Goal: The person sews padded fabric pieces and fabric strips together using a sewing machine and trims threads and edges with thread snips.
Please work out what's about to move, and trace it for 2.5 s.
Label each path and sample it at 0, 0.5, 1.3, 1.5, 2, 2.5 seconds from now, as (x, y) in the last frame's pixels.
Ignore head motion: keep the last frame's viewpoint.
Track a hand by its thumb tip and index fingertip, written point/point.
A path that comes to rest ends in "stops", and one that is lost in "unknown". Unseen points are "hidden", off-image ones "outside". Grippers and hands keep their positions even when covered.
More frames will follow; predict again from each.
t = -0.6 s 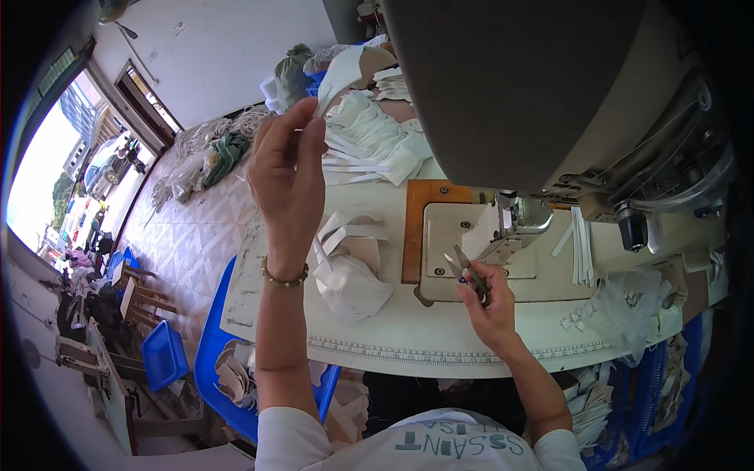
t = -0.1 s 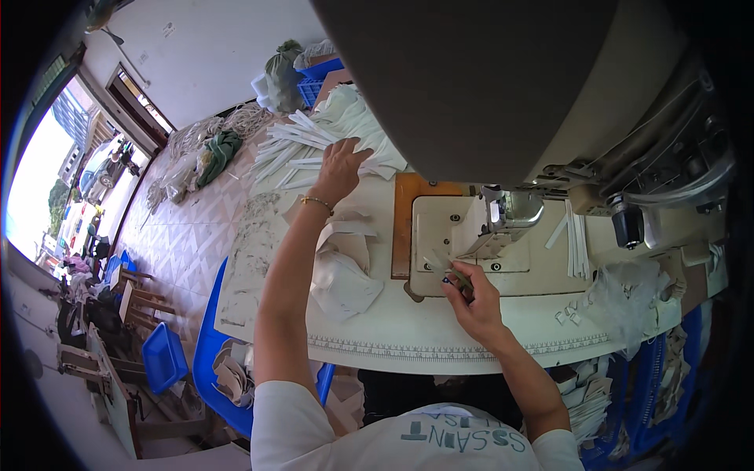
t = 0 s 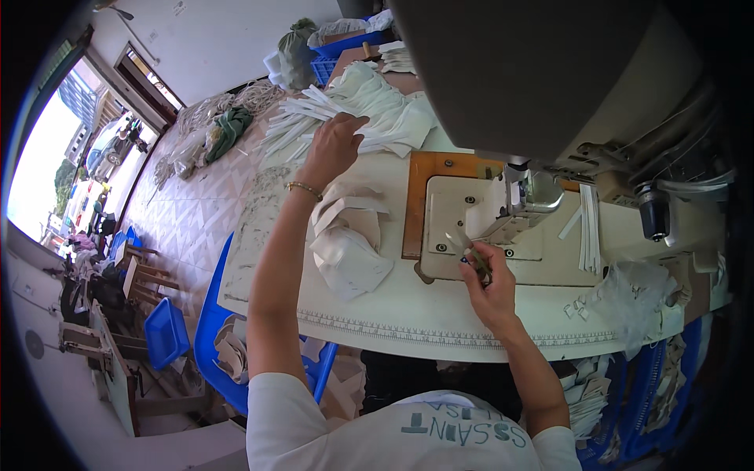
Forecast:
thread snips: (474, 259) (472, 271) (585, 301) (589, 292) (590, 308) (576, 294)
white padded fabric piece: (350, 261) (358, 266) (463, 271) (504, 285) (473, 287) (491, 293)
left hand: (353, 141)/(360, 126) (375, 280)/(340, 246) (441, 260)/(432, 249) (479, 281)/(484, 252) (447, 277)/(447, 251) (472, 289)/(472, 269)
right hand: (459, 268)/(472, 248) (457, 275)/(465, 261) (583, 304)/(586, 295) (584, 294)/(588, 288) (586, 311)/(590, 307) (553, 287)/(551, 282)

